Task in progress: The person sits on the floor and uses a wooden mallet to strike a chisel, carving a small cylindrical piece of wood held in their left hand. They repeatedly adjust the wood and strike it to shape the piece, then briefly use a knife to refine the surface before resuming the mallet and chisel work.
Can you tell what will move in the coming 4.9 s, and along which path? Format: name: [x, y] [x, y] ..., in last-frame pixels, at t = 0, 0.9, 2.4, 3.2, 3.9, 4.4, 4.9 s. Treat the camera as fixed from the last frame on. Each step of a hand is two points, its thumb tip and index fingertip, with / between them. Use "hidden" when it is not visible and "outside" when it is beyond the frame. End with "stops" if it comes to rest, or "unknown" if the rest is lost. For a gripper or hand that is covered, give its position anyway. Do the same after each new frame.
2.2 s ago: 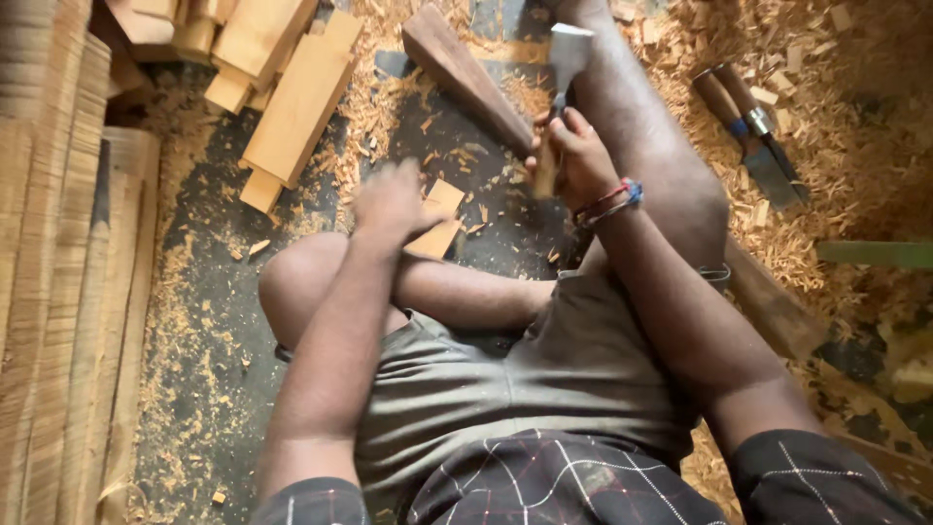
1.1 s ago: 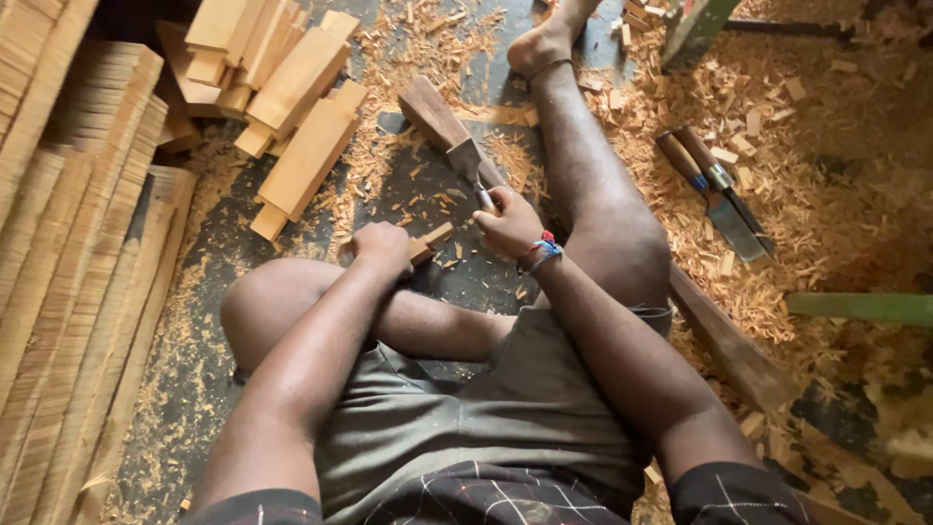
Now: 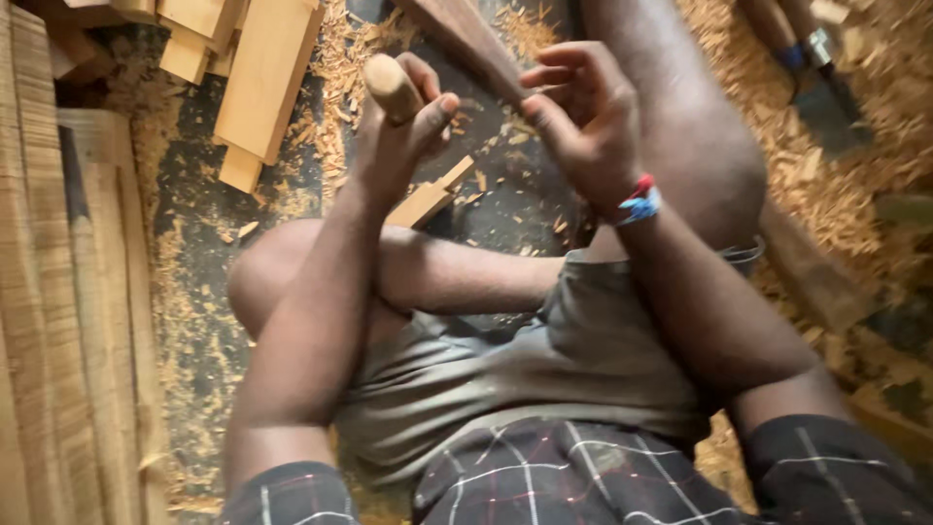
wide chisel with light wooden handle: [397, 96] [440, 119] hidden hidden hidden hidden hidden
left hand: [458, 104]/[440, 104] [489, 123]/[464, 128] [473, 169]/[482, 139] [459, 162]/[462, 124] [464, 168]/[453, 118] [451, 175]/[446, 125] [454, 167]/[444, 127]
right hand: [522, 97]/[539, 50] [525, 99]/[529, 87] [348, 150]/[384, 129] [336, 165]/[381, 143] [325, 148]/[367, 132] [324, 153]/[371, 146] [326, 146]/[372, 146]

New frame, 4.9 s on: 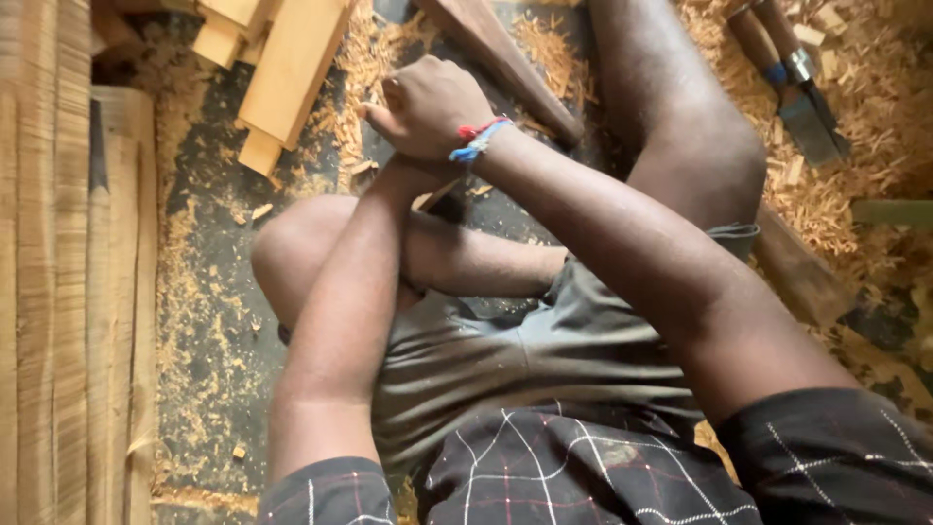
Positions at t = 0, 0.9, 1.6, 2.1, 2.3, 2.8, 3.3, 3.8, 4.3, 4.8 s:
wide chisel with light wooden handle: hidden [449, 161] [588, 108] [526, 129] [531, 127] [524, 142] [515, 151] [532, 124] stops
light wooden block with tenon ends: [434, 194] hidden [444, 202] [440, 172] [443, 174] [430, 167] [405, 178] [413, 178] stops
left hand: [471, 154]/[464, 116] [505, 153]/[490, 129] [433, 204]/[416, 159] [433, 191]/[425, 142] [437, 199]/[429, 152] [436, 186]/[424, 143] [451, 205]/[424, 146] [476, 134]/[467, 123] [475, 125]/[476, 128] [447, 167]/[435, 143]
right hand: [360, 107]/[402, 115] [523, 143]/[498, 156] [583, 90]/[573, 88] [524, 154]/[521, 122] [529, 150]/[526, 123] [522, 152]/[514, 133] [527, 162]/[512, 156] [528, 134]/[526, 125] stops

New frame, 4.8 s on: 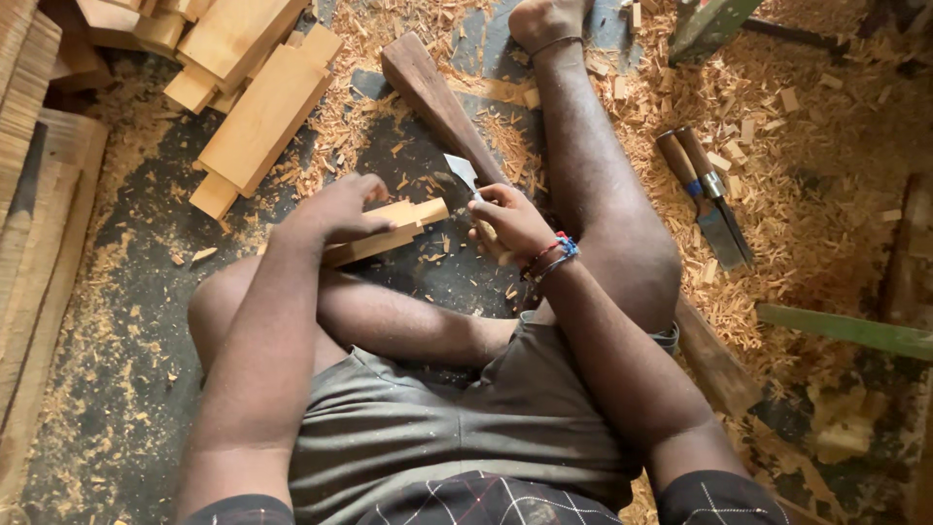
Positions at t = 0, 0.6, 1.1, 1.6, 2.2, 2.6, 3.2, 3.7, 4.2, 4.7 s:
wide chisel with light wooden handle: [478, 203] [473, 208] [469, 204] [480, 193] [504, 193] [497, 196] [493, 193] [494, 187] [466, 222] [409, 142]
dark tapered wooden mallet: [442, 117] [442, 117] [442, 117] [442, 117] [442, 117] [442, 117] [442, 117] [442, 117] [442, 117] [463, 124]
light wooden block with tenon ends: [362, 236] [349, 240] [348, 237] [360, 231] [401, 263] [410, 258] [385, 219] [398, 241] [400, 250] [402, 261]
left hand: [392, 228]/[384, 204] [387, 244]/[385, 210] [392, 257]/[397, 198] [397, 242]/[394, 213] [409, 265]/[394, 226] [425, 295]/[393, 225] [403, 238]/[370, 191] [389, 242]/[380, 234] [464, 224]/[484, 164] [440, 156]/[431, 139]
right hand: [470, 204]/[470, 199] [466, 211]/[465, 207] [464, 211]/[462, 206] [473, 202]/[470, 195] [496, 196]/[490, 199] [489, 198]/[486, 204] [480, 195]/[482, 195] [485, 195]/[484, 194] [477, 206]/[467, 176] [486, 203]/[512, 175]

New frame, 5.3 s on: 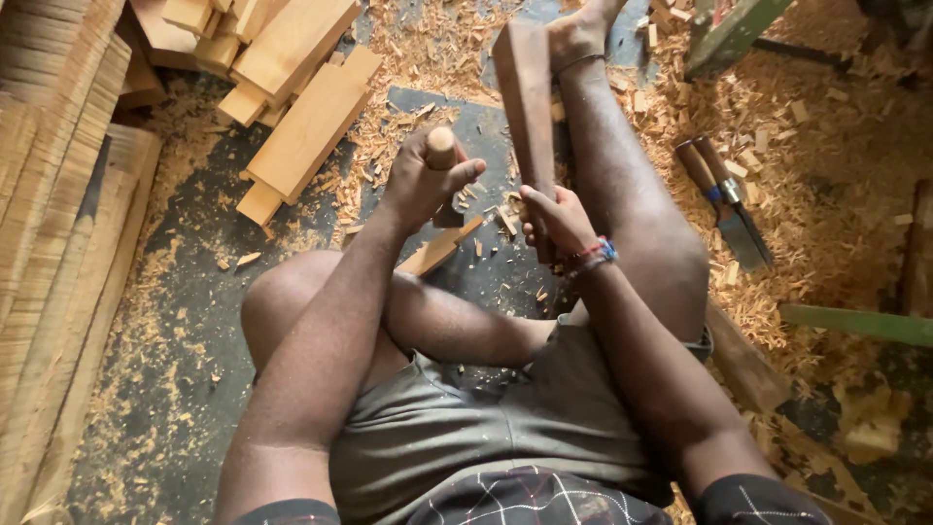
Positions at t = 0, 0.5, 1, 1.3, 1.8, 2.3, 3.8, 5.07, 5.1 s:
wide chisel with light wooden handle: [443, 168] [453, 168] [455, 170] [458, 171] [453, 186] [459, 183] [441, 180] [449, 178] [447, 185]
dark tapered wooden mallet: [532, 134] [619, 105] [696, 99] [856, 119] [540, 115] [833, 65] [490, 130] [644, 97] [495, 139]
left hand: [479, 164]/[463, 160] [492, 169]/[468, 162] [493, 167]/[469, 170] [493, 175]/[469, 178] [488, 185]/[469, 182] [489, 180]/[475, 183] [470, 174]/[458, 177] [474, 174]/[467, 181] [475, 174]/[470, 179]
right hand: [524, 189]/[528, 199] [548, 182]/[558, 189] [576, 184]/[592, 183] [684, 127]/[699, 125] [616, 198]/[639, 186] [637, 143]/[653, 143] [592, 194]/[614, 177] [635, 152]/[639, 142] [620, 164]/[626, 156]

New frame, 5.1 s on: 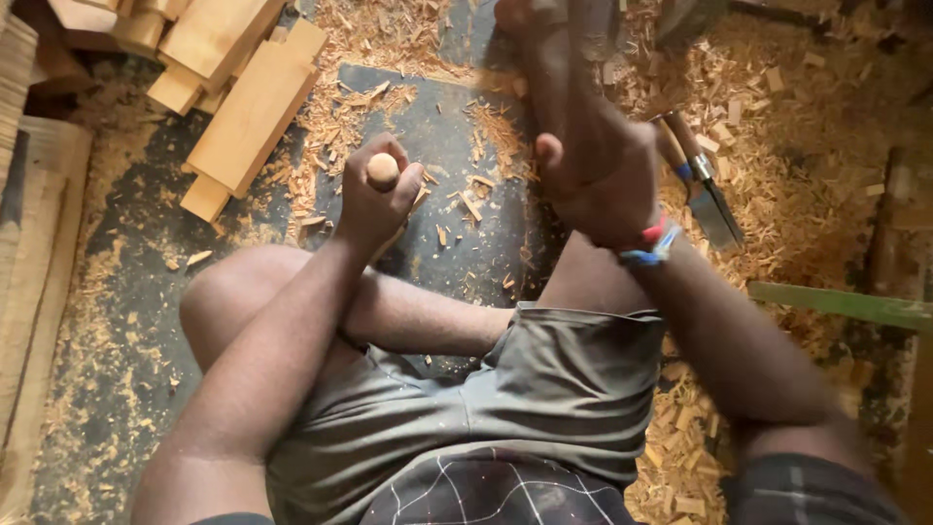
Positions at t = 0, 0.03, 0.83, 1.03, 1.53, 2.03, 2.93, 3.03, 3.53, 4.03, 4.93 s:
wide chisel with light wooden handle: [383, 175] [381, 183] [309, 229] [316, 236] [386, 223] [363, 157] [366, 151] [366, 152] [377, 159] [394, 174] [363, 189]
dark tapered wooden mallet: [571, 80] [422, 133] [521, 168] [511, 178] [505, 167] [485, 176] [476, 201] [475, 203] [481, 164] [589, 125] [488, 80]
left hand: [410, 168]/[403, 176] [411, 169]/[405, 175] [403, 238]/[383, 221] [405, 238]/[391, 216] [392, 244]/[382, 232] [398, 146]/[381, 147] [408, 140]/[383, 153] [408, 141]/[383, 154] [418, 149]/[390, 165] [426, 165]/[406, 171] [398, 181]/[387, 187]
right hand: [562, 144]/[568, 132] [554, 154]/[561, 145] [500, 239]/[516, 252] [495, 245]/[511, 258] [494, 246]/[506, 256] [487, 244]/[501, 253] [482, 259]/[497, 271] [482, 260]/[496, 272] [482, 257]/[493, 268] [547, 185]/[571, 178] [533, 178]/[559, 156]

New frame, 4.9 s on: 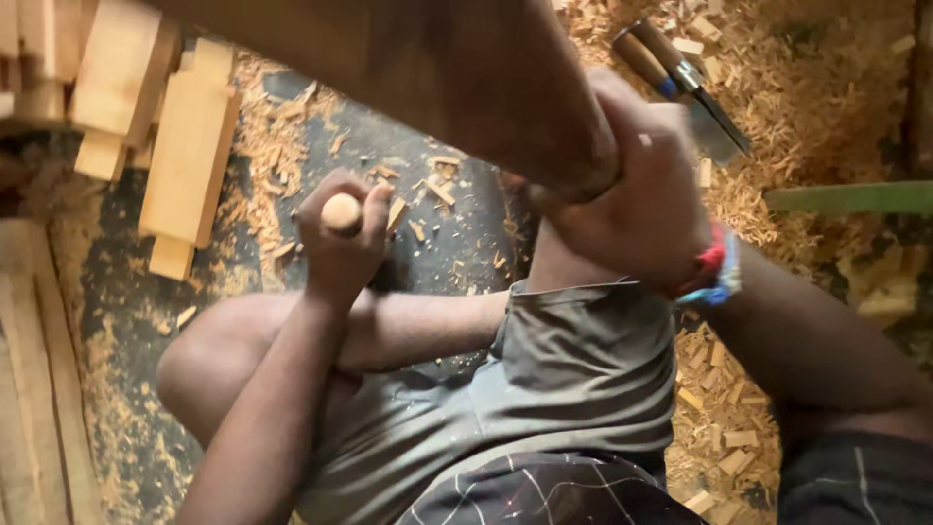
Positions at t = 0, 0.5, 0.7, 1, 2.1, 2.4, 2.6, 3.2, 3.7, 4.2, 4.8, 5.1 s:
wide chisel with light wooden handle: [345, 216] [322, 210] [331, 215] hidden hidden [286, 164] [327, 201] [311, 192] [403, 174] [473, 141] stops
dark tapered wooden mallet: [437, 73] [295, 82] [498, 86] [334, 209] [380, 219] [387, 112] [521, 102] [324, 119] [413, 123] [506, 104] [501, 116] [497, 119]
light wooden block with tenon ends: [391, 222] [391, 222] [391, 222] [391, 222] [391, 222] [391, 222] [391, 222] [391, 222] [391, 222] [385, 255] [392, 265] [380, 271]
left hand: [380, 194]/[370, 204] [334, 186]/[306, 177] [351, 184]/[338, 200] [363, 198]/[351, 208] [355, 211]/[335, 194] [311, 150]/[290, 151] [353, 171]/[335, 185] [317, 159]/[313, 156] [382, 177]/[368, 159] [382, 274]/[348, 235] [392, 278]/[383, 246] [369, 288]/[364, 258]
right hand: [527, 178]/[552, 144] [530, 192]/[542, 146] [519, 172]/[539, 103] [511, 200]/[522, 180] [524, 201]/[532, 177] [460, 238]/[462, 203] [498, 200]/[509, 178] [459, 229]/[454, 194] [447, 232]/[443, 232] [499, 182]/[485, 183] [491, 186]/[483, 185] [489, 192]/[486, 193]

